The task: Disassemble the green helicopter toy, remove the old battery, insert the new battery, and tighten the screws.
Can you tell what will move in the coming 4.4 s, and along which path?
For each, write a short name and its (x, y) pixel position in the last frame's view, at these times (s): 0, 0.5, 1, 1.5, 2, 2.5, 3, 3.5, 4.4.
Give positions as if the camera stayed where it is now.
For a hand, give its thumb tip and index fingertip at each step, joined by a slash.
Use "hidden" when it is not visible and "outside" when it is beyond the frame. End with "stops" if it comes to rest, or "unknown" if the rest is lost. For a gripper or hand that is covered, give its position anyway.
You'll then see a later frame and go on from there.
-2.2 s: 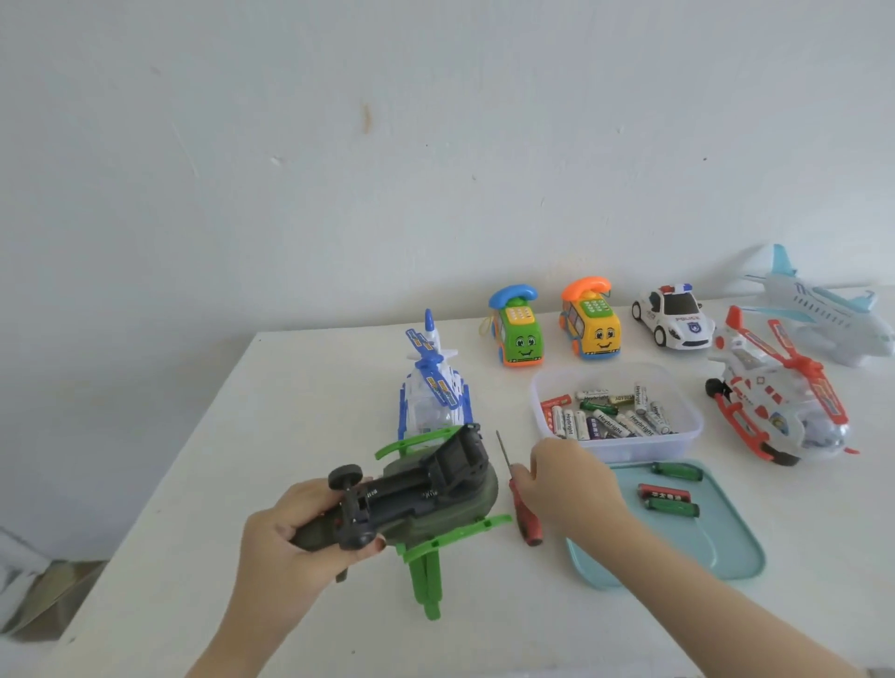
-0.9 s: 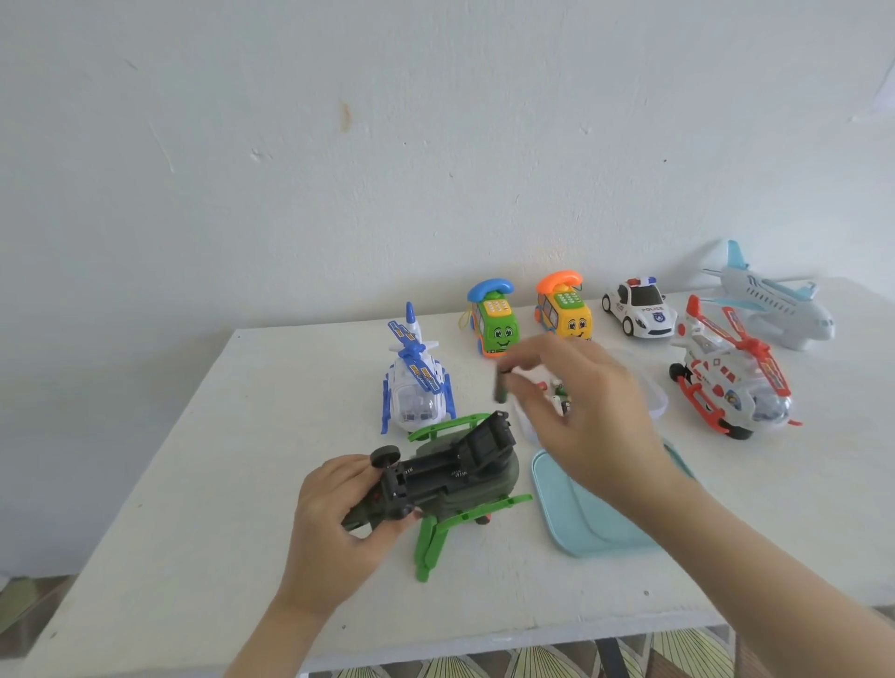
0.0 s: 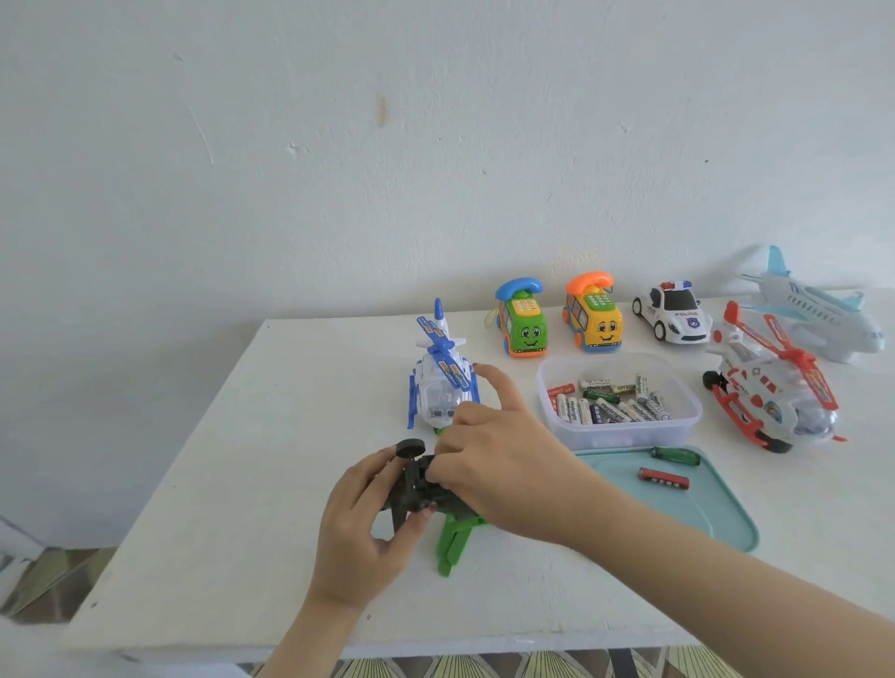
green toy helicopter: (436, 495) (431, 489) (435, 488) (435, 488) (461, 484) (477, 478) (478, 478) (458, 488) (434, 489)
red battery: (664, 478) (664, 478) (664, 478) (664, 478) (664, 478) (654, 479) (617, 441) (460, 445) hidden
right hand: (459, 457)/(462, 477) (469, 477)/(473, 485) (483, 475)/(486, 489) (477, 474)/(474, 482) (487, 429)/(462, 421) (651, 464)/(642, 451) (611, 437)/(599, 426) (450, 444)/(446, 432) (453, 482)/(461, 494)

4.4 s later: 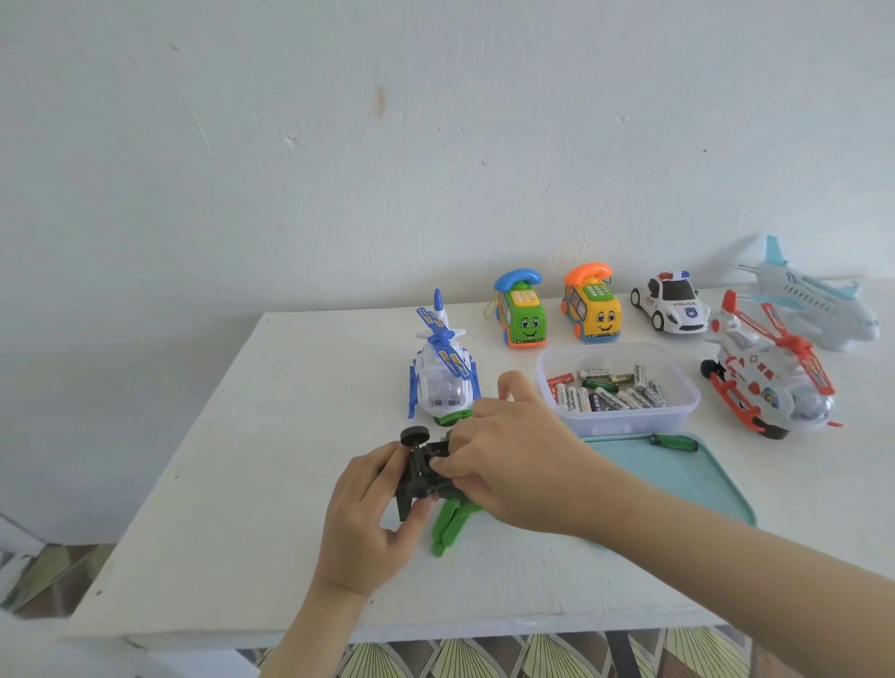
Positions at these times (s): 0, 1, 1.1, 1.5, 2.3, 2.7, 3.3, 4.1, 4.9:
green toy helicopter: (436, 475) (474, 461) (475, 458) (475, 455) (464, 468) (448, 466) (453, 459) (448, 459) (435, 468)
green battery: (674, 442) hidden hidden hidden (459, 427) (446, 442) (446, 441) hidden hidden
left hand: (428, 482)/(409, 448) (425, 476)/(407, 444) (426, 474)/(406, 445) (420, 483)/(405, 449) (422, 475)/(403, 446) (421, 472)/(405, 444) (418, 478)/(404, 446) (425, 476)/(411, 450) (385, 501)/(370, 464)
right hand: (456, 468)/(463, 480) (633, 405)/(642, 417) (669, 423)/(666, 436) (669, 435)/(655, 436) (461, 413)/(482, 416) (481, 429)/(493, 439) (472, 472)/(483, 458) (451, 472)/(430, 450) (527, 471)/(533, 452)

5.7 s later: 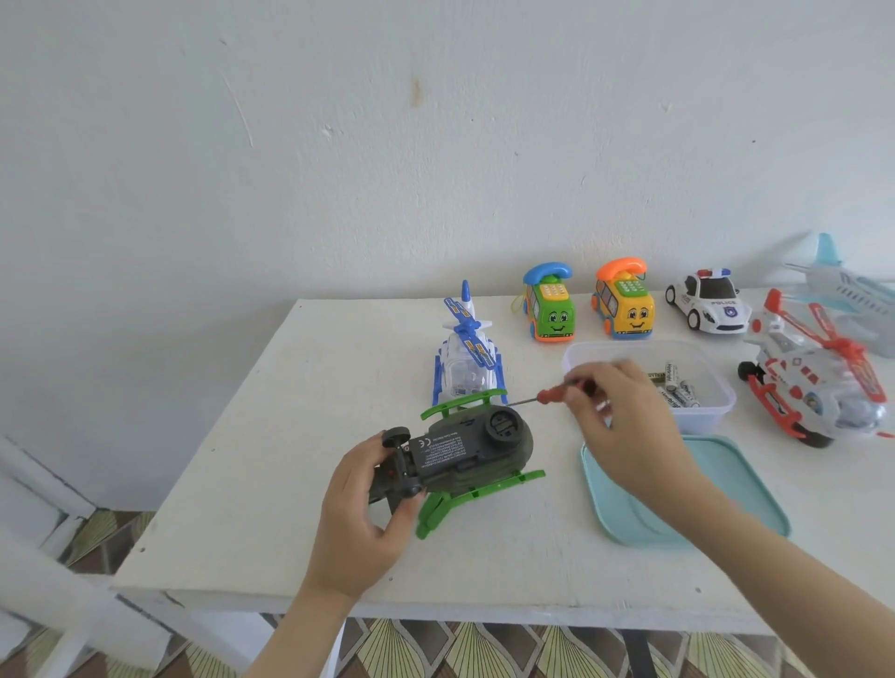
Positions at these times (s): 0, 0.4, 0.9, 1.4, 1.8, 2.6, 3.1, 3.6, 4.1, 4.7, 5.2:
green toy helicopter: (461, 454) (484, 455) (477, 459) (475, 458) (456, 461) (461, 459) (463, 460) (467, 460) (469, 458) (472, 457) (476, 458)
red-handled screwdriver: (557, 394) (508, 349) (454, 390) (447, 392) (428, 394) (410, 392) (407, 386) (421, 386) (421, 384) (426, 377) (417, 381)
left hand: (416, 487)/(402, 438) (439, 492)/(431, 436) (439, 494)/(431, 438) (440, 493)/(430, 436) (437, 483)/(426, 437) stops
right hand: (569, 386)/(557, 393) (532, 306)/(518, 307) (464, 360)/(458, 364) (461, 358)/(455, 360) (431, 389)/(418, 372) (411, 348)/(384, 339) (419, 354)/(379, 331) (397, 368)/(376, 333) (418, 353)/(381, 326) (399, 365)/(387, 335) (425, 348)/(382, 321)

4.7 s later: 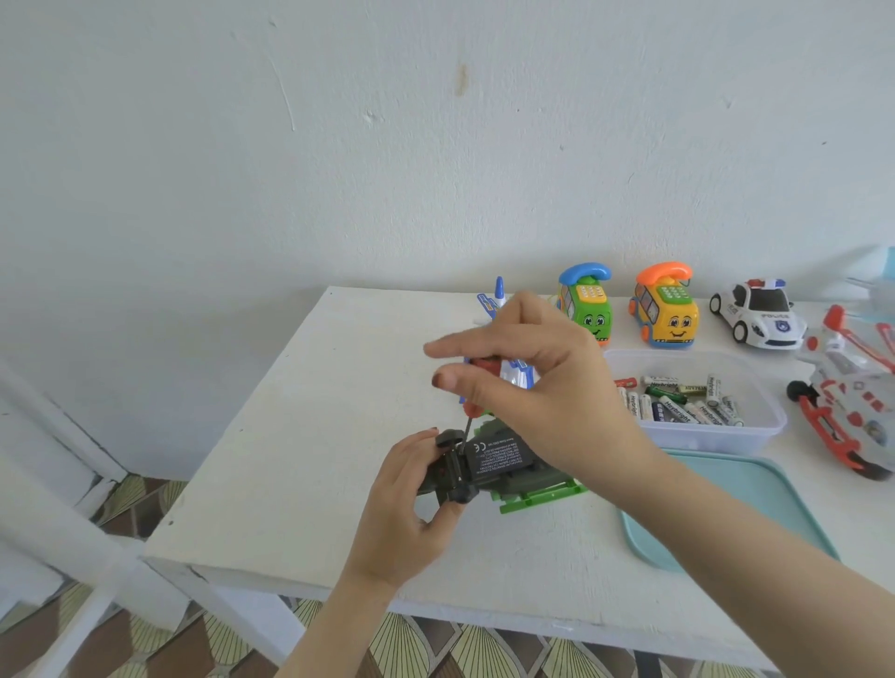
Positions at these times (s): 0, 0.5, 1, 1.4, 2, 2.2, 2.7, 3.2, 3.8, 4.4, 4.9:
red-handled screwdriver: (478, 384) (469, 387) (463, 400) (472, 392) (452, 395) (459, 390) (460, 389) (459, 387) (467, 378) (447, 389) (455, 387)
left hand: (466, 485)/(457, 436) (467, 486)/(460, 436) (464, 486)/(457, 434) (467, 490)/(444, 411) (463, 486)/(452, 417) (464, 485)/(449, 416) (463, 488)/(448, 414) stops
right hand: (438, 365)/(427, 333) (466, 349)/(422, 317) (449, 370)/(416, 329) (459, 349)/(433, 329) (450, 369)/(411, 341) (421, 379)/(413, 341) (453, 356)/(414, 327) (460, 372)/(399, 310) (435, 361)/(426, 289) (447, 360)/(405, 315) (430, 371)/(409, 340)

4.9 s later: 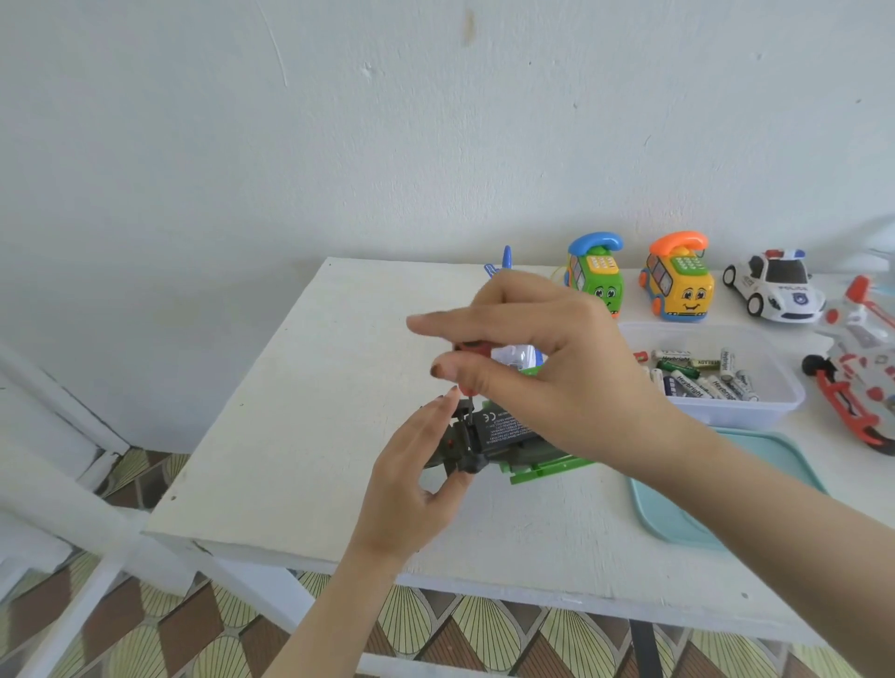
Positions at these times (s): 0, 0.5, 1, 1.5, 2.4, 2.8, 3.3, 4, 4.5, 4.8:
green toy helicopter: (509, 438) (512, 435) (509, 440) (515, 434) (514, 436) (518, 434) (518, 433) (521, 427) (510, 426) (475, 391)
red-handled screwdriver: (471, 361) (488, 355) (475, 335) (477, 355) (482, 374) (492, 354) (513, 357) (621, 427) (541, 451) (541, 451)
left hand: (474, 457)/(454, 383) (474, 457)/(451, 379) (476, 457)/(454, 381) (475, 458)/(452, 379) (476, 459)/(451, 380) (474, 456)/(451, 379) (473, 459)/(449, 380) (471, 454)/(450, 377) (460, 466)/(434, 386) (422, 401)/(378, 321)
right hand: (444, 343)/(421, 309) (455, 328)/(447, 306) (454, 320)/(437, 280) (473, 318)/(427, 274) (461, 342)/(435, 295) (510, 345)/(448, 289) (460, 337)/(553, 353) (618, 425)/(654, 434) (612, 418)/(605, 416) (584, 432)/(552, 330)

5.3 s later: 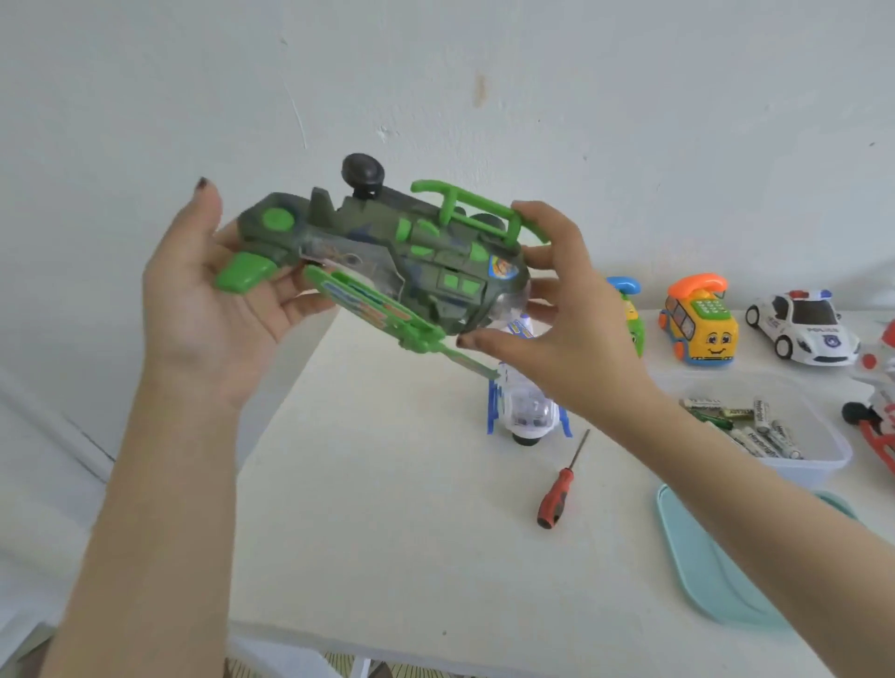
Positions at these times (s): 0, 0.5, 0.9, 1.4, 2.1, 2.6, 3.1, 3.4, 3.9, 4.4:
green toy helicopter: (406, 263) (408, 301) (431, 349) (430, 353) (441, 344) (489, 313) (501, 299) (513, 301) stops
blue and white toy helicopter: (527, 394) (527, 394) (527, 394) (527, 394) (528, 379) (538, 397) (540, 398) (534, 402) (524, 411) (523, 414)
left hand: (219, 188)/(313, 221) (335, 228)/(358, 276) (394, 330)/(414, 344) (420, 403)/(432, 351) (457, 387)/(438, 328) (509, 360)/(491, 301) (527, 324)/(501, 295) (516, 332)/(512, 302) (508, 340)/(513, 307) (474, 343)/(458, 304)
right hand: (461, 342)/(512, 211) (405, 323)/(451, 317) (420, 353)/(438, 382) (462, 437)/(464, 407) (505, 412)/(541, 355) (513, 437)/(542, 382) (511, 435)/(550, 377) (499, 442)/(532, 381) (489, 454)/(536, 385) (489, 482)/(553, 392)

